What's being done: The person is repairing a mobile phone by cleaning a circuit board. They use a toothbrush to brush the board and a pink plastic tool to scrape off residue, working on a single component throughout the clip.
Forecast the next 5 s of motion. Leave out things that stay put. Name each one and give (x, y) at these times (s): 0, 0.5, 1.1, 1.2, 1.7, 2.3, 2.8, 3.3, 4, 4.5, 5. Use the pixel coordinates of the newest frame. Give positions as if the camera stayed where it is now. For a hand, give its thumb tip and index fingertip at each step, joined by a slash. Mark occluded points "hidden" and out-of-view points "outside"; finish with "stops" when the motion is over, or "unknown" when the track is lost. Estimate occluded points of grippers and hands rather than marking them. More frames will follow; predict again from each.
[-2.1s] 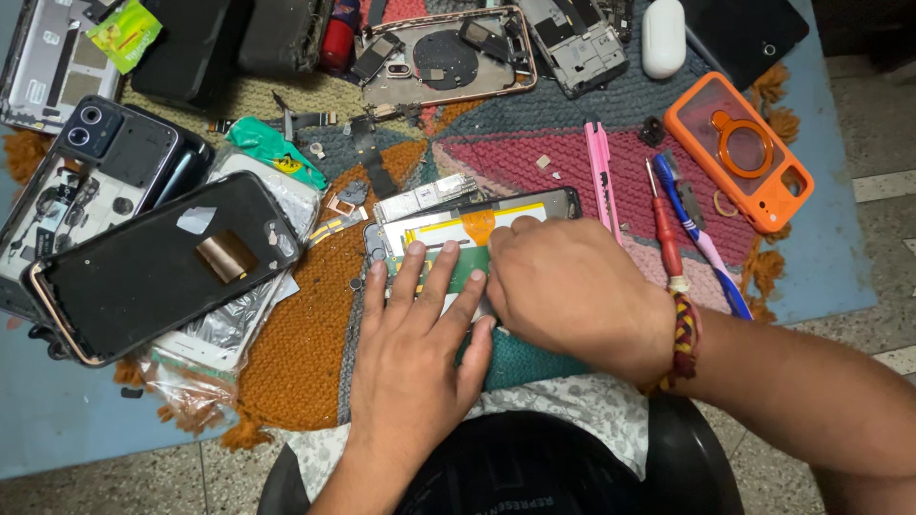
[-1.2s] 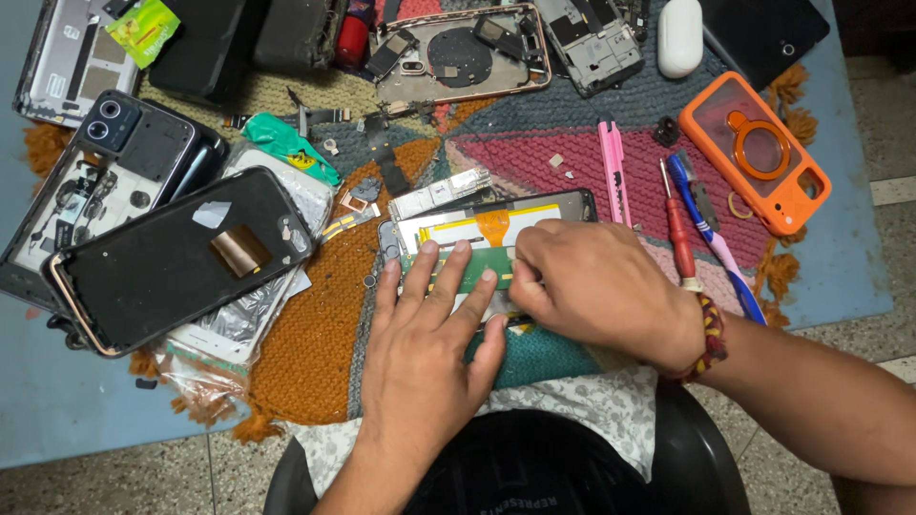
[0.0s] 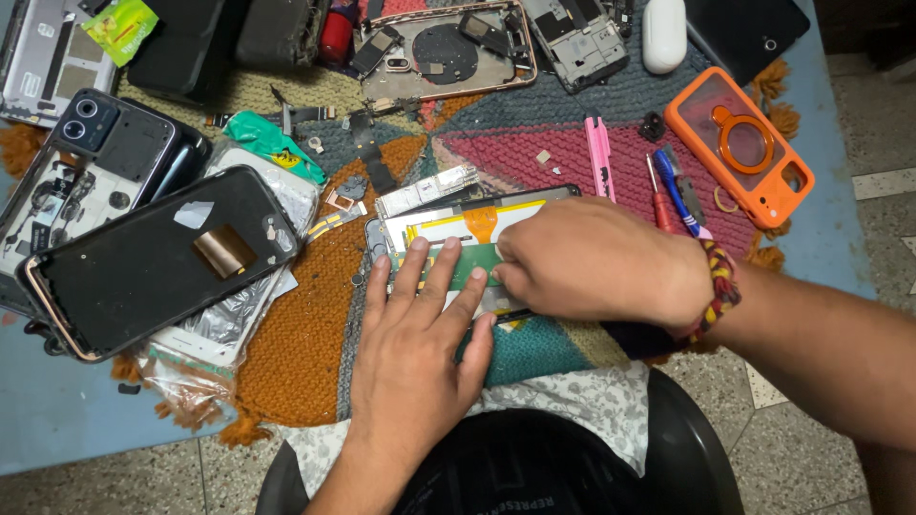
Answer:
beige adhesive strip: hidden (539, 254) (539, 254) (539, 254) (539, 254) (539, 254) (539, 254) (504, 251) hidden hidden hidden
left hand: (487, 322)/(481, 276) (487, 322)/(479, 274) (489, 320)/(480, 270) (487, 321)/(480, 267) (481, 307)/(483, 258) (484, 275)/(519, 248) (466, 297)/(466, 252) (491, 324)/(472, 266) (473, 312)/(469, 270) stops
right hand: (506, 275)/(529, 270) (556, 264)/(561, 248) (612, 275)/(616, 255) (617, 275)/(624, 259) (689, 250)/(696, 248) (674, 244)/(686, 240) (633, 249)/(644, 237) (493, 277)/(503, 274) (496, 268)/(528, 267) (517, 263)/(539, 266) (491, 280)/(535, 268)

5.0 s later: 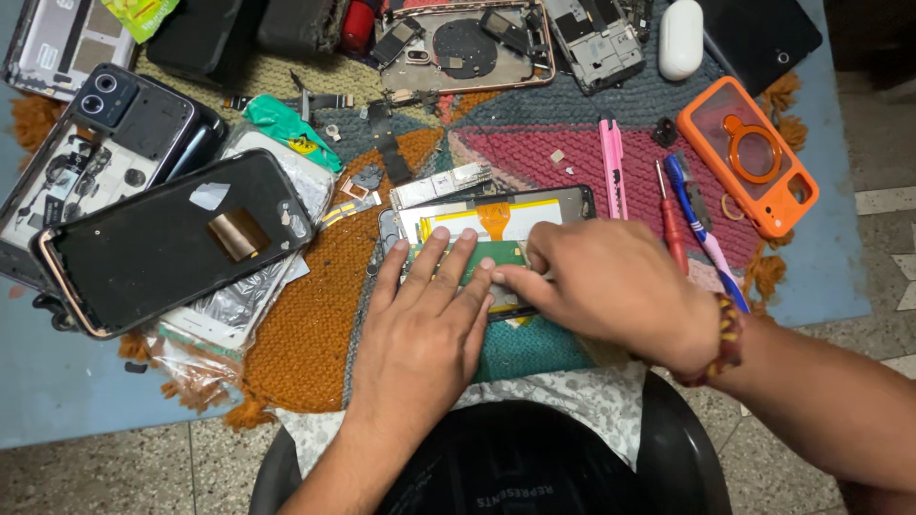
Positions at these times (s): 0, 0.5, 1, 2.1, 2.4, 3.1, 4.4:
beige adhesive strip: hidden hidden (522, 259) (556, 263) (554, 262) (544, 271) (576, 262)
left hand: (486, 302)/(487, 261) (486, 304)/(487, 261) (482, 306)/(487, 264) (480, 306)/(489, 265) (478, 308)/(486, 265) (556, 325)/(529, 250) (544, 329)/(523, 253)
right hand: (504, 278)/(547, 268) (509, 271)/(554, 271) (525, 264)/(557, 274) (560, 263)/(590, 271) (562, 258)/(586, 273) (539, 247)/(576, 261) (577, 258)/(631, 271)

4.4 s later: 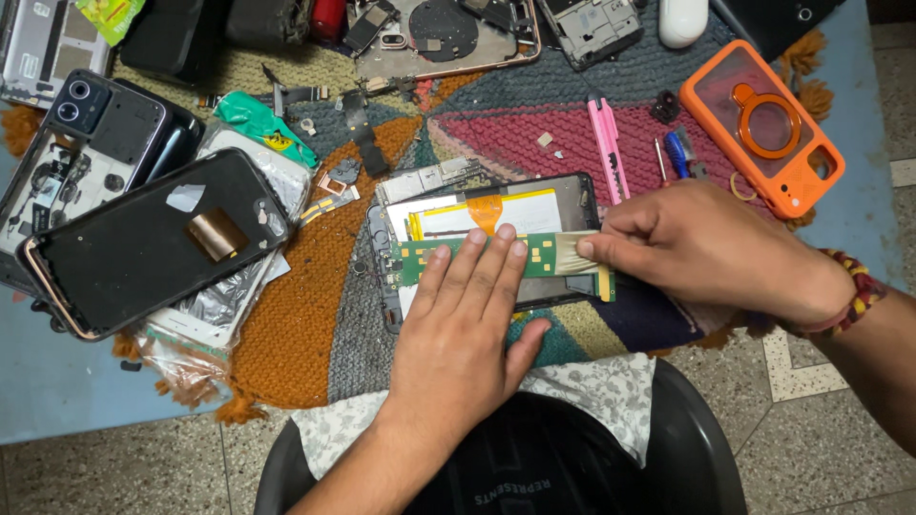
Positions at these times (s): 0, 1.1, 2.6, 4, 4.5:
beige adhesive strip: (575, 253) (600, 252) (631, 261) hidden (699, 278)
left hand: (540, 326)/(515, 246) (537, 325)/(515, 246) (535, 327)/(517, 250) (489, 314)/(450, 233) (522, 316)/(497, 237)
right hand: (575, 250)/(637, 262) (608, 250)/(651, 274) (655, 254)/(691, 289) (704, 267)/(722, 285) (715, 271)/(705, 271)

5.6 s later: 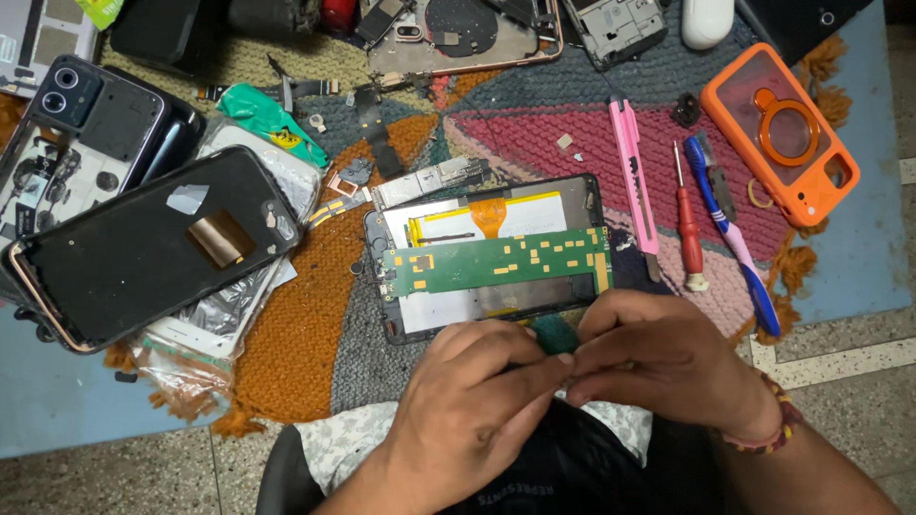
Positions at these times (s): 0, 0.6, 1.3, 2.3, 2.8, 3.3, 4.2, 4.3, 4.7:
beige adhesive strip: (567, 381) (563, 353) (520, 277) (516, 254) stops
left hand: (547, 399)/(569, 364) (537, 386)/(558, 363) (496, 311)/(487, 285) (493, 291)/(479, 263) (496, 285)/(477, 266) (484, 284)/(481, 251) (474, 283)/(463, 254) (474, 283)/(463, 254) (471, 298)/(484, 252)
right hand: (580, 404)/(579, 369) (593, 370)/(589, 350) (564, 297)/(566, 287) (562, 270)/(560, 261) stops

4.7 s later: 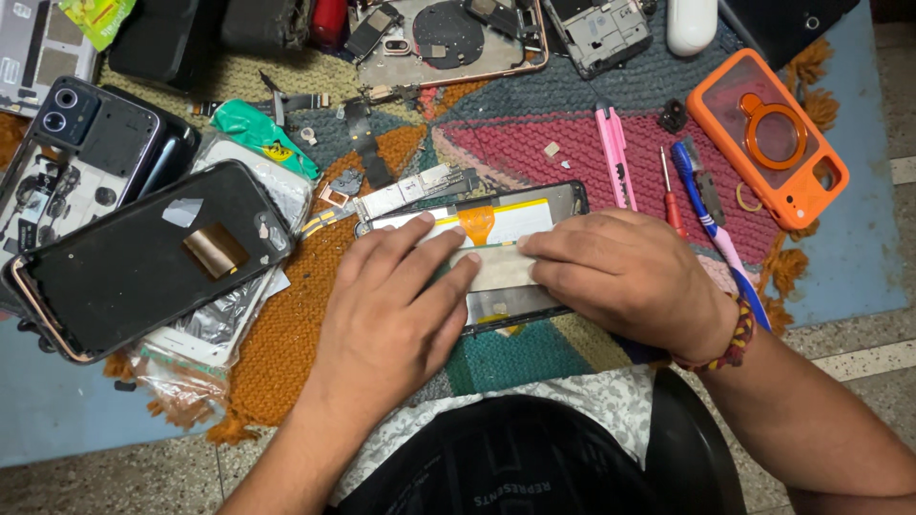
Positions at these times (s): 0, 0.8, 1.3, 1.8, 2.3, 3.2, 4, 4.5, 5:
blue and pink toothbrush: (719, 236) (719, 236) (719, 236) (719, 236) (719, 236) (719, 236) (719, 236) (697, 193) (733, 246)
left hand: (461, 305)/(472, 261) (489, 325)/(479, 262) (503, 343)/(474, 258) (503, 349)/(458, 261) (512, 359)/(465, 263) (514, 360)/(465, 267) (511, 355)/(467, 265) stops
right hand: (545, 280)/(545, 272) (530, 312)/(510, 280) (514, 321)/(498, 255) (509, 325)/(513, 248) (549, 300)/(567, 231) (673, 220)/(683, 203) (648, 256)/(669, 224) (676, 241)/(696, 217) (733, 265)/(748, 222)

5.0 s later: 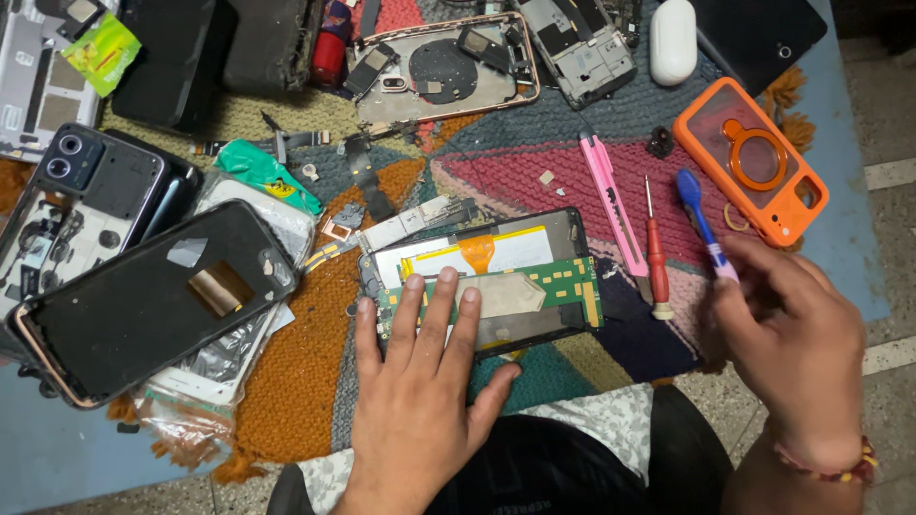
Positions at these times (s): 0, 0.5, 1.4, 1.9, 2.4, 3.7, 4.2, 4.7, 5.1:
blue and pink toothbrush: (720, 260) (643, 315) (644, 312) (649, 313) (651, 318) (508, 327) (675, 190) (665, 187) (665, 187)
pink plastic utility knife: (613, 205) (613, 205) (613, 205) (613, 205) (613, 205) (613, 205) (613, 205) (609, 207) (773, 259)
left hand: (511, 372)/(469, 291) (511, 371)/(469, 290) (510, 372)/(467, 291) (510, 369)/(465, 289) (508, 371)/(466, 291) (417, 359)/(382, 313) (414, 359)/(388, 314) stops
right hand: (722, 279)/(732, 238) (662, 361)/(641, 309) (670, 371)/(648, 318) (673, 376)/(652, 318) (674, 374)/(657, 318) (548, 368)/(509, 327) (696, 244)/(719, 197) (627, 259)/(641, 206) (660, 234)/(675, 218)

